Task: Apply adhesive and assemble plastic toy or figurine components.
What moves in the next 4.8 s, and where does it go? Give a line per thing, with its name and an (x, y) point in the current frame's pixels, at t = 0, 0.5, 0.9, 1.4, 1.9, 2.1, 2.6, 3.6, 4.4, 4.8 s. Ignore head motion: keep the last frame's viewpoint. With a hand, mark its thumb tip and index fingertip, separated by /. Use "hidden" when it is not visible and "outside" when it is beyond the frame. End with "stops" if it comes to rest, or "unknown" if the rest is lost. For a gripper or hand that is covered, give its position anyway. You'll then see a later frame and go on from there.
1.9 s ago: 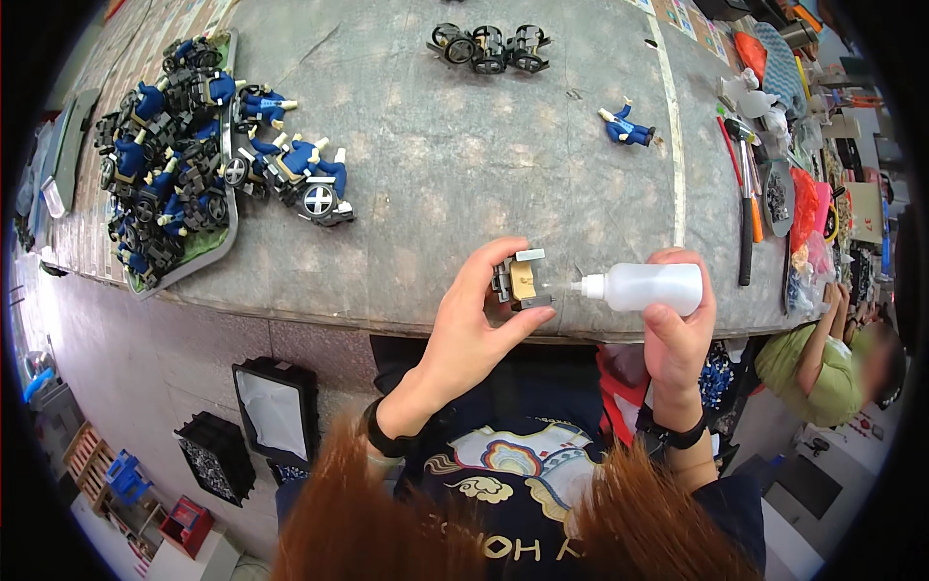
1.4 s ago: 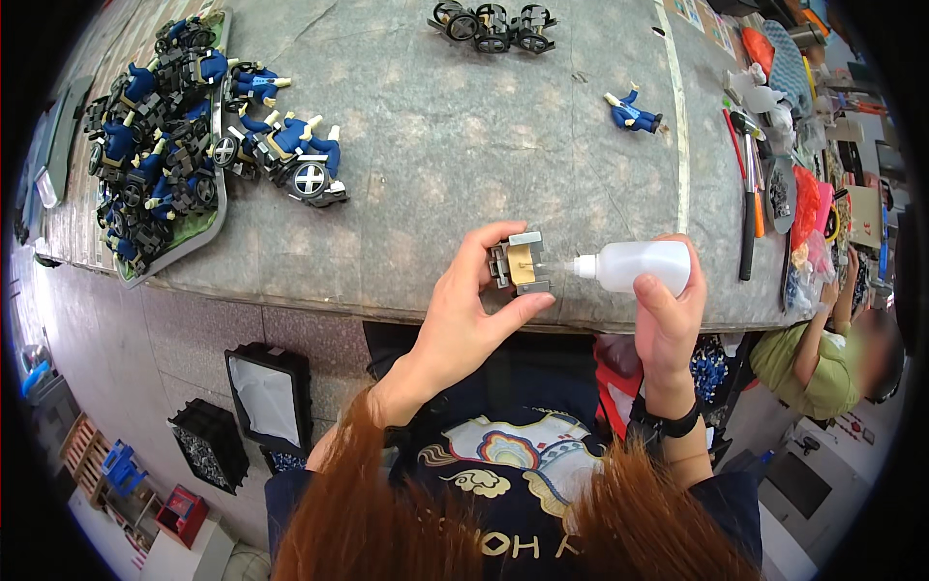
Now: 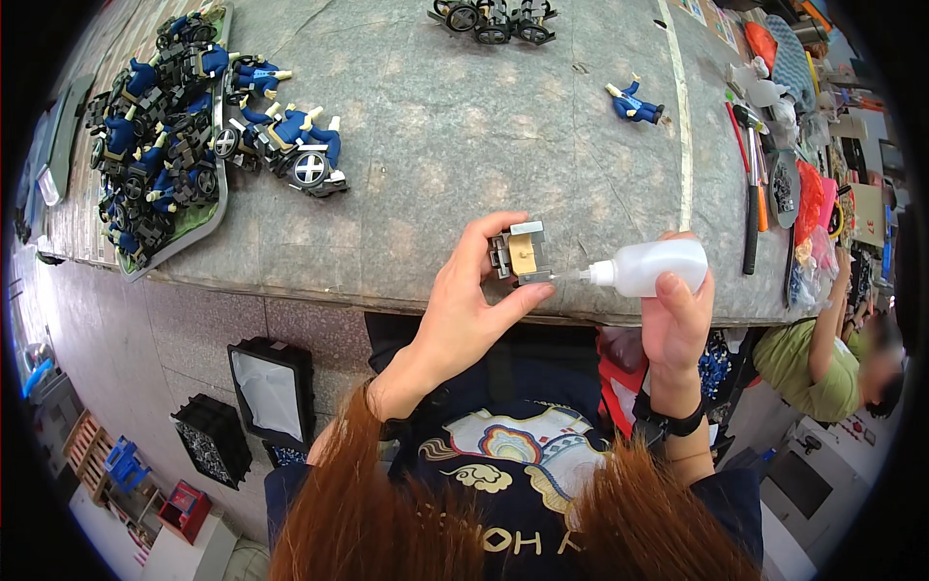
translucent white glue bottle: (655, 269) (741, 248) (734, 188) stops
toy wheelchair with tan seat: (520, 253) (524, 250) (490, 261) (486, 250) (528, 245) (529, 272) (541, 296) (549, 285) (541, 296) (491, 306)
blue suited figurine: (634, 106) (634, 106) (634, 106) (630, 156) (621, 215) (590, 258) (566, 283) (574, 271) (562, 282) (517, 310)
left hand: (546, 290)/(520, 220) (543, 288)/(523, 216) (522, 291)/(495, 218) (512, 284)/(484, 209) (547, 293)/(527, 198) (555, 312)/(547, 217) (563, 324)/(565, 242) (569, 309)/(565, 236) (554, 319)/(562, 249) (468, 183)/(529, 239)
right hand: (665, 273)/(668, 244) (740, 257)/(732, 220) (734, 199)/(758, 188) (607, 90)/(626, 88) (657, 191)/(643, 189) (628, 236)/(625, 233) (591, 259)/(583, 252) (609, 246)/(590, 248) (583, 261)/(571, 299) (523, 317)/(525, 345)

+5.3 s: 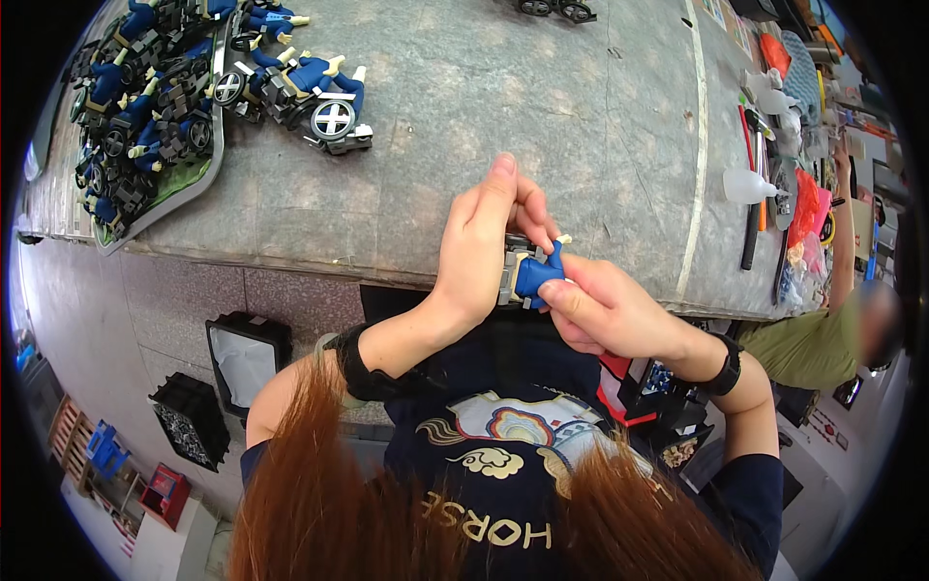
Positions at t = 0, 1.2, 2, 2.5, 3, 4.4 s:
toy wheelchair with tan seat: (515, 276) (514, 295) (385, 65) stops
blue suited figurine: (539, 276) (540, 290) (421, 81) stops
toy wheelchair with tan seat: outside outside outside outside (585, 114) (554, 142)
left hand: (502, 153)/(539, 214) (502, 170)/(539, 232) (451, 175)/(460, 131) (507, 223)/(513, 207) (518, 193)/(526, 152) (516, 152)/(529, 109)
right hand: (544, 286)/(557, 310) (548, 292)/(557, 302) outside (500, 0)/outside (635, 140)/(629, 100) (672, 323)/(687, 333)

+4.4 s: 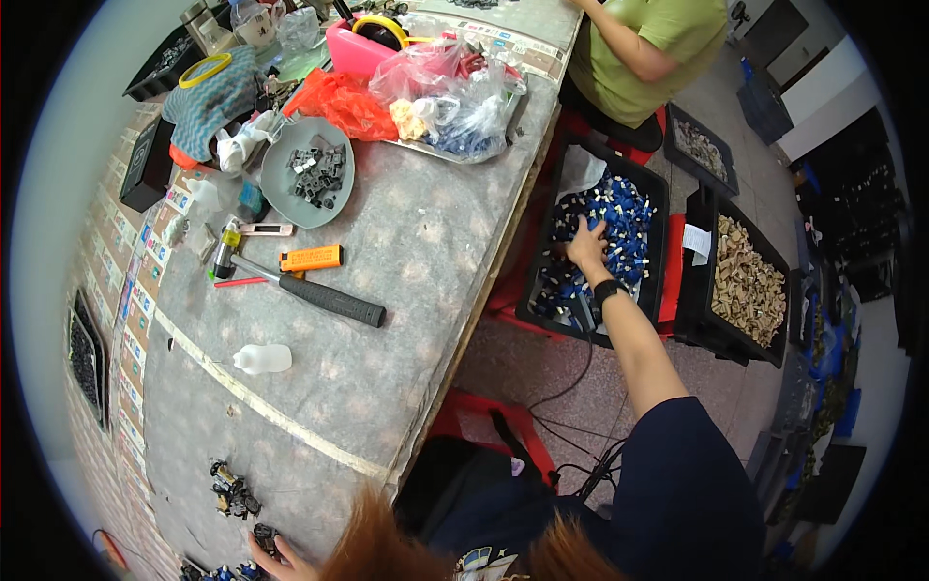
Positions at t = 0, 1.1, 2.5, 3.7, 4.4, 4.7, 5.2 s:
translucent white glue bottle: (264, 359) (264, 359) (264, 359) (264, 359) (286, 381) (298, 502) (299, 547)
toy wheelchair with tan seat: (267, 542) (273, 545) (282, 545) (296, 542) (295, 550) (303, 552) (320, 552)
bunch of blue figurines: hidden (589, 238) (142, 323) (205, 425) stops
left hand: (282, 537)/(256, 537) (277, 542)/(256, 535) (295, 540)/(268, 539) (309, 548)/(286, 538) (310, 554)/(276, 543) (325, 552)/(277, 546) (338, 560)/(300, 540)
right hand: (560, 246)/(582, 217) (578, 246)/(591, 227) (115, 287)/(129, 290) (291, 349)/(288, 280) (295, 388)/(283, 353) (306, 508)/(289, 469) (307, 554)/(290, 517)

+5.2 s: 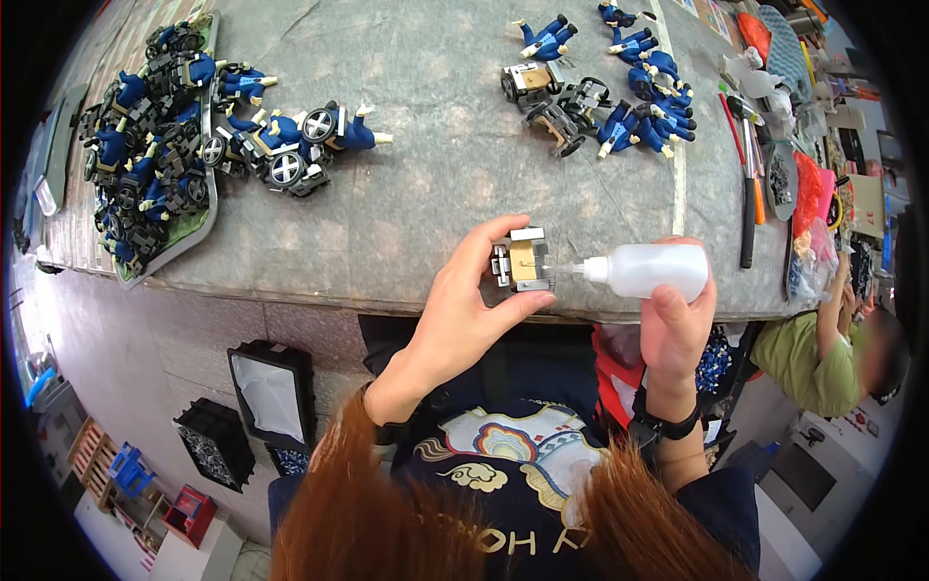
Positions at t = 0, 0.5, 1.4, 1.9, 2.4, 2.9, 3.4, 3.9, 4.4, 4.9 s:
translucent white glue bottle: (653, 270) (636, 260) (641, 266) (698, 255) (709, 201) (740, 215) stops
toy wheelchair with tan seat: (521, 260) (518, 258) (516, 259) (515, 259) (505, 247) (496, 234) (486, 222) (506, 232) (524, 238) (535, 249)
blue suited figurine: (618, 128) (618, 128) (618, 128) (618, 128) (618, 128) (608, 124) (598, 121) (674, 149) (564, 238) (544, 249)
left hand: (542, 297)/(520, 221) (539, 296)/(518, 221) (534, 297)/(516, 222) (531, 299)/(512, 221) (470, 259)/(455, 209) (489, 227)/(482, 176) (501, 241)/(497, 184) (525, 263)/(518, 192) (549, 271)/(533, 194) (565, 284)/(543, 204)
right hand: (655, 288)/(666, 242) (643, 266)/(650, 237) (654, 272)/(651, 243) (723, 264)/(700, 225) (697, 205)/(721, 204) (575, 134)/(585, 102) (583, 123)/(586, 109) (688, 141)/(662, 139) (615, 218)/(603, 229) (590, 232)/(584, 240)

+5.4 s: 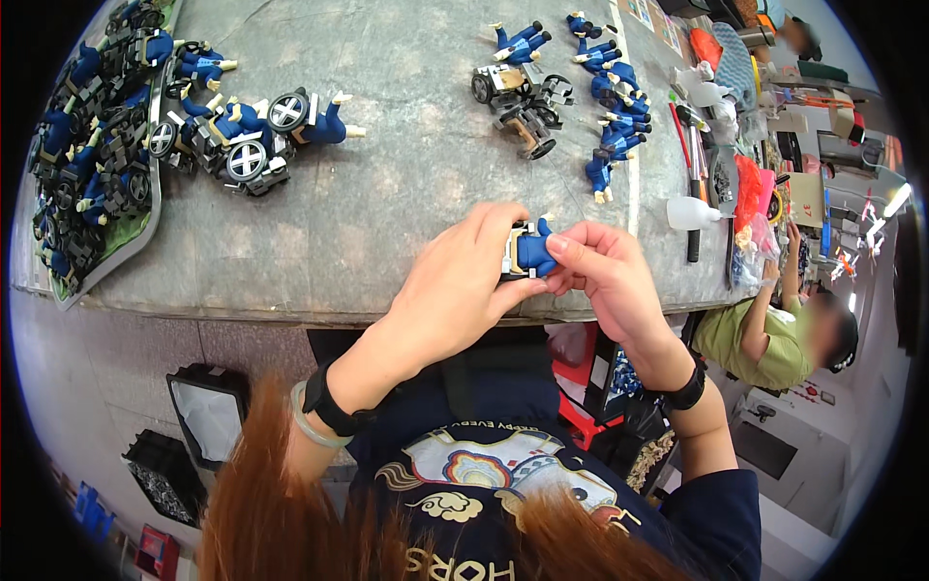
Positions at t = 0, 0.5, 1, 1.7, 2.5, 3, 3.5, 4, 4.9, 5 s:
translucent white glue bottle: (690, 214) (690, 214) (690, 214) (690, 214) (690, 214) (690, 214) (690, 214) (690, 214) (651, 256) (644, 260)
toy wheelchair with tan seat: (515, 251) (512, 259) (515, 257) (488, 313) (507, 304) (470, 269) (345, 161) (331, 132) stops
blue suited figurine: (537, 251) (533, 255) (533, 253) (512, 316) (539, 299) (500, 270) (375, 161) (364, 128) stops
toy wheelchair with tan seat: (525, 131) (525, 131) (525, 131) (525, 131) (525, 131) (525, 131) (525, 131) (525, 131) (476, 237) (472, 236)
left hand: (535, 283)/(521, 215) (539, 290)/(528, 218) (535, 296)/(523, 221) (468, 200)/(499, 284) (476, 204)/(529, 257) (461, 222)/(479, 223) (372, 197)/(367, 144) (498, 160)/(520, 101) (497, 241)/(483, 181) (497, 244)/(482, 179)
right hand: (557, 240)/(551, 252) (547, 244)/(546, 275) (545, 238)/(543, 279) (522, 316)/(520, 351) (558, 273)/(538, 323) (514, 264)/(494, 276) (537, 309)/(520, 297) (693, 267)/(714, 259) (654, 258)/(655, 238) (643, 263)/(643, 242)

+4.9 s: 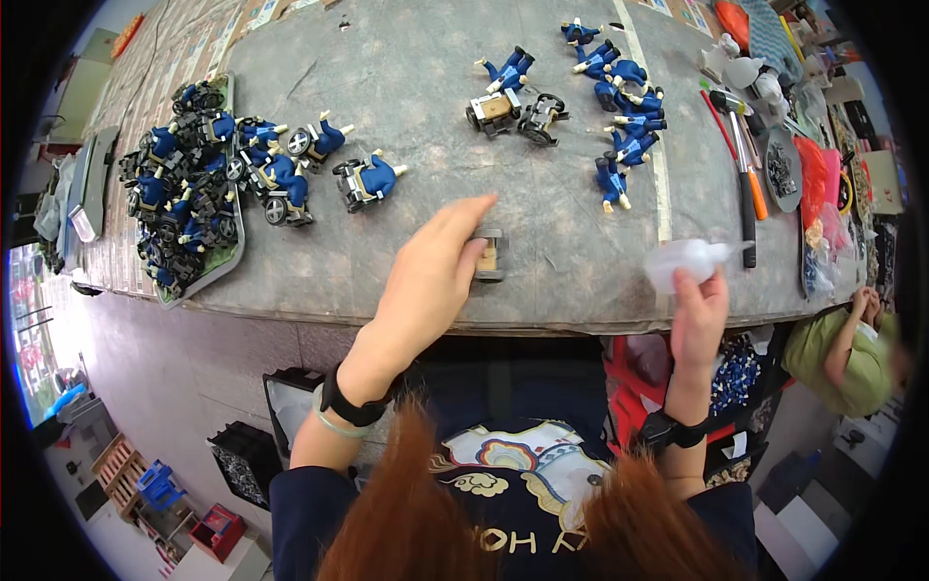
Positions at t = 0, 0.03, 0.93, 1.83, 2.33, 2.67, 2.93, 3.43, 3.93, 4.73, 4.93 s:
translucent white glue bottle: (684, 264) (673, 270) (622, 292) (604, 280) (602, 280) (614, 289) (649, 281) (726, 217) stops
toy wheelchair with tan seat: (486, 256) (483, 255) (496, 282) (498, 282) (499, 283) (498, 283) (502, 281) (484, 273) (491, 284) (507, 297) (507, 297)
blue suited figurine: (611, 183) (611, 183) (611, 183) (611, 183) (611, 183) (611, 183) (611, 183) (611, 183) (611, 165) (553, 289) (552, 278)
left hand: (501, 258)/(486, 206) (501, 261)/(486, 205) (521, 315)/(499, 241) unknown
right hand: (686, 266)/(691, 244) (672, 273)/(676, 250) (619, 312)/(634, 266) (608, 284)/(625, 255) (606, 284)/(622, 255) (620, 289)/(627, 262) (665, 278)/(660, 249) (719, 223)/(740, 206) (624, 189)/(615, 166) (583, 272)/(576, 272) (583, 269)/(570, 271)

